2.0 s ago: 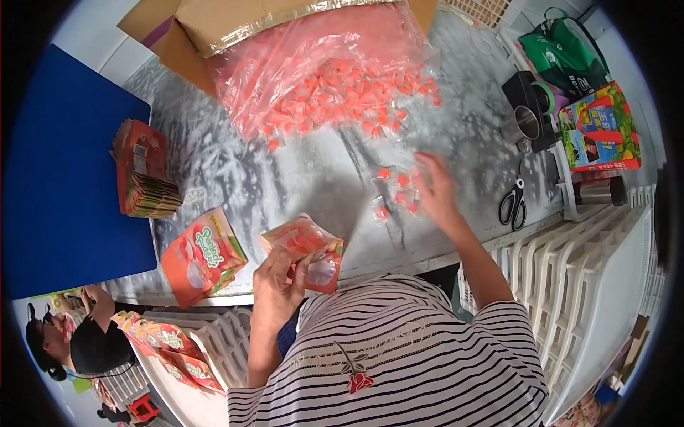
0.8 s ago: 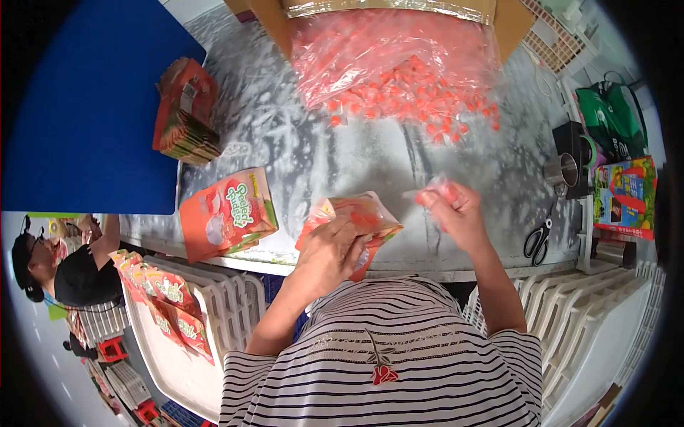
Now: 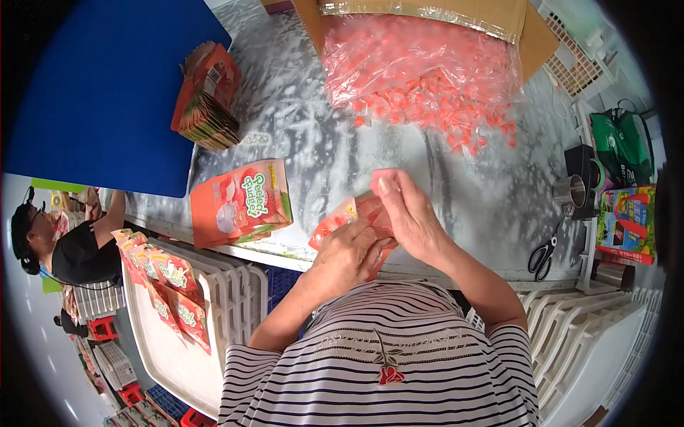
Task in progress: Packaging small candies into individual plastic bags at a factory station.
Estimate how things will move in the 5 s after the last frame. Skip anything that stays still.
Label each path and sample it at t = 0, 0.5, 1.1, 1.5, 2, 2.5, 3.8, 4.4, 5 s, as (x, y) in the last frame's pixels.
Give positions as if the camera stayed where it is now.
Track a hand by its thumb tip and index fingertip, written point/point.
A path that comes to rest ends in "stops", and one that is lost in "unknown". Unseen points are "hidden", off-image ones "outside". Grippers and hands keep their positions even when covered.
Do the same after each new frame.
red Peeled Fudge pouch: (353, 227) (365, 222) (391, 236) (406, 258) (396, 259) (387, 252) (383, 245) (394, 240) (396, 238)
left hand: (379, 248)/(382, 236) (380, 235)/(379, 228) (371, 242)/(364, 191) (401, 260)/(415, 224) (389, 244)/(404, 228) (373, 227)/(392, 235) (368, 221)/(370, 219) (363, 212)/(373, 218) (372, 215)/(380, 219)
right hand: (373, 188)/(375, 179) (400, 208)/(393, 187) (417, 263)/(410, 256) (413, 296)/(416, 268) (404, 267)/(415, 254) (404, 247)/(411, 225) (398, 223)/(394, 219) (418, 213)/(411, 206) (428, 211)/(420, 210)

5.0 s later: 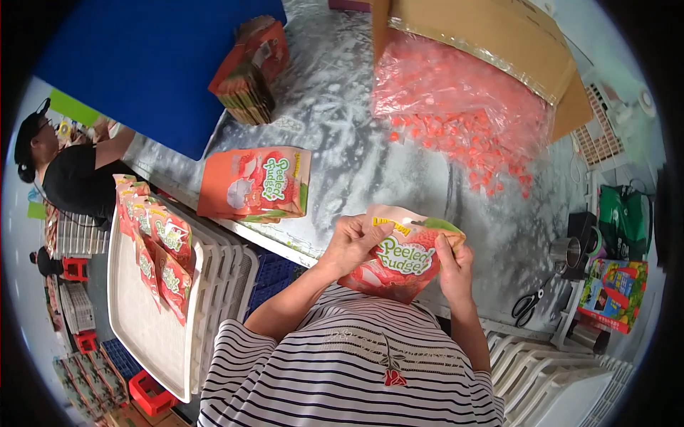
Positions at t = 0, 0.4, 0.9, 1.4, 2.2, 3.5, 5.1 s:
red Peeled Fudge pouch: (402, 256) (421, 213) (210, 192) (104, 214) (127, 231) (127, 231) hidden
red Peeled Fudge pouch: (147, 267) (147, 267) (147, 267) (147, 267) (148, 265) (181, 272) hidden
left hand: (387, 229)/(392, 235) (412, 247)/(383, 186) (227, 211)/(189, 182) (126, 216)/(103, 218) (147, 255)/(151, 259) (158, 267)/(156, 268) (466, 256)/(503, 234)
right hand: (437, 238)/(430, 236) (445, 227)/(438, 225) (335, 236)/(325, 217) (361, 219)/(356, 211) (361, 218)/(357, 210) (358, 218)/(352, 211) (426, 205)/(428, 198)

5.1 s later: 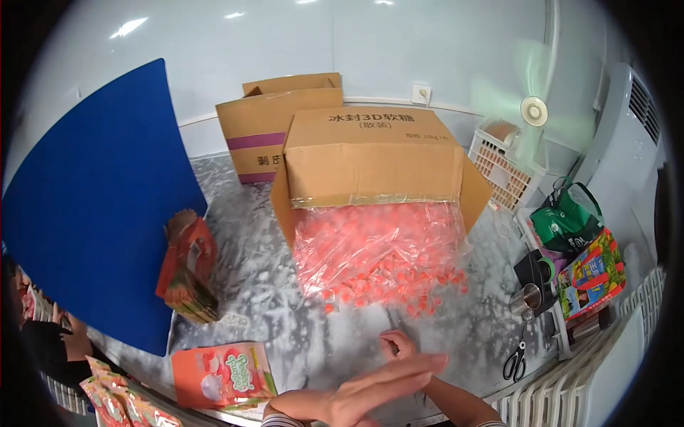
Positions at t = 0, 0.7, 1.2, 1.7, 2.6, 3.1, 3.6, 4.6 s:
pile of wrapped red candies: (393, 286) (393, 286) (393, 286) (393, 286) (393, 286) (393, 286) (398, 293) (366, 321)
left hand: (408, 406)/(435, 377) (253, 378)/(264, 338) unknown
right hand: (382, 344)/(382, 338) (407, 317)/(386, 289) (428, 251)/(417, 249) (425, 247)/(414, 242) (434, 282)/(426, 275) (407, 273)/(401, 268) (367, 206)/(372, 192) (341, 271)/(338, 250)

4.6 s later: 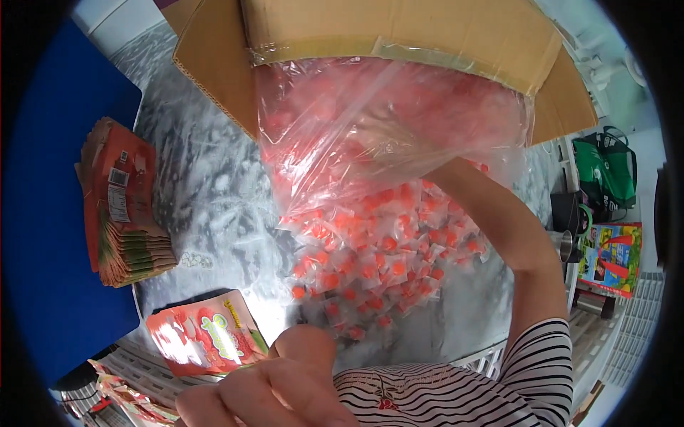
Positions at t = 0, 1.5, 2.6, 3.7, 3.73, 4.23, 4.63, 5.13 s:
red Peeled Fudge pouch: (207, 334) (207, 334) (207, 331) (343, 366) (340, 367) (335, 382) (328, 389) (327, 389)
pile of wrapped red candies: (379, 240) (410, 224) (408, 212) stops
left hand: outside (385, 323)/(385, 296) (268, 329)/(257, 320) (381, 367)/(380, 364) (380, 369)/(378, 365) (358, 393)/(372, 380) (352, 400)/(358, 395) (363, 405)/(367, 402)
right hand: (345, 166)/(339, 128) (415, 307)/(442, 274) (435, 309)/(448, 291) (383, 350)/(370, 350) (381, 351)/(369, 350) (375, 361)/(370, 357) (359, 369)/(359, 364) (359, 367)/(358, 360)

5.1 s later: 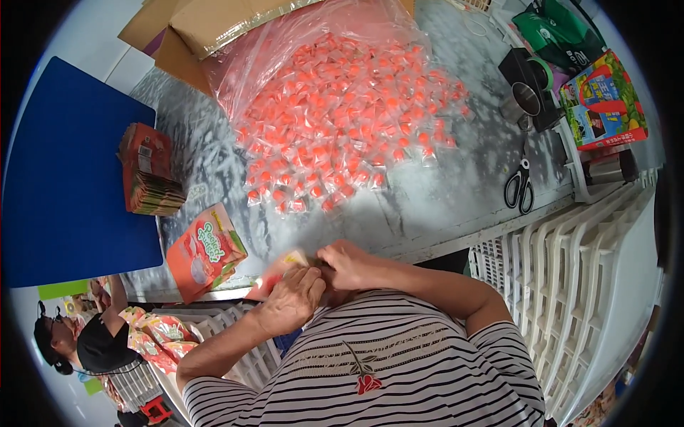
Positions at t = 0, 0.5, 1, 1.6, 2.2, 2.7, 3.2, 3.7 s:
handful of wrapped red candies: hidden hidden hidden (354, 208) (370, 215) (364, 219) (376, 227) (381, 228)
left hand: (325, 301)/(325, 294) (319, 290)/(316, 272) (315, 296)/(319, 283) (300, 277)/(299, 270) (296, 275)/(295, 270) (303, 277)/(299, 273) stops
right hand: (325, 264)/(326, 259) (327, 267)/(326, 259) (330, 239)/(329, 222) (349, 219)/(346, 202) (400, 184)/(394, 172) (349, 235)/(342, 216) (424, 198)/(421, 181) (355, 252)/(351, 218)

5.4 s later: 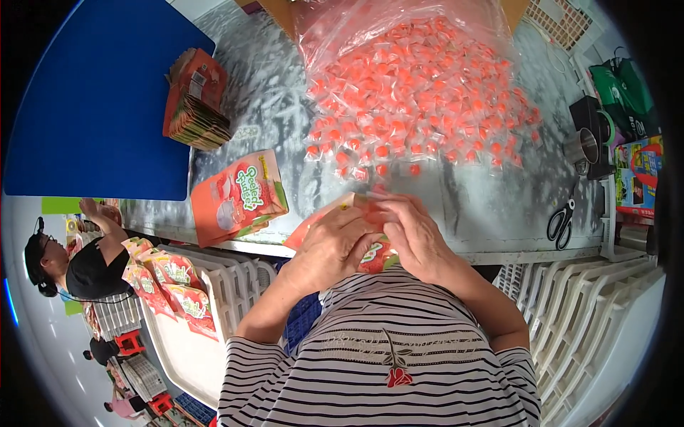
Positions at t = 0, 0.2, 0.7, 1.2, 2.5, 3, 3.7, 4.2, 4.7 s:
red Peeled Fudge pouch: (344, 232) (341, 234) (342, 247) (316, 245) (315, 239) (339, 229) (333, 230) (337, 230) (322, 231)
handful of wrapped red candies: hidden hidden hidden (382, 176) (382, 204) (419, 181) (370, 205) (373, 221) hidden
left hand: (376, 241)/(380, 231) (374, 250)/(376, 239) (355, 269)/(352, 262) (321, 257)/(316, 254) (313, 249)/(308, 244) (352, 236)/(350, 229) (360, 241)/(361, 230) (363, 246)/(361, 233) (366, 246)/(364, 237)
right hand: (387, 223)/(384, 199) (376, 255)/(370, 206) (390, 229)/(382, 220) (370, 202)/(370, 177) (378, 248)/(368, 215) (407, 175)/(402, 165) (370, 214)/(364, 189) (386, 232)/(380, 213) (351, 188)/(353, 178)

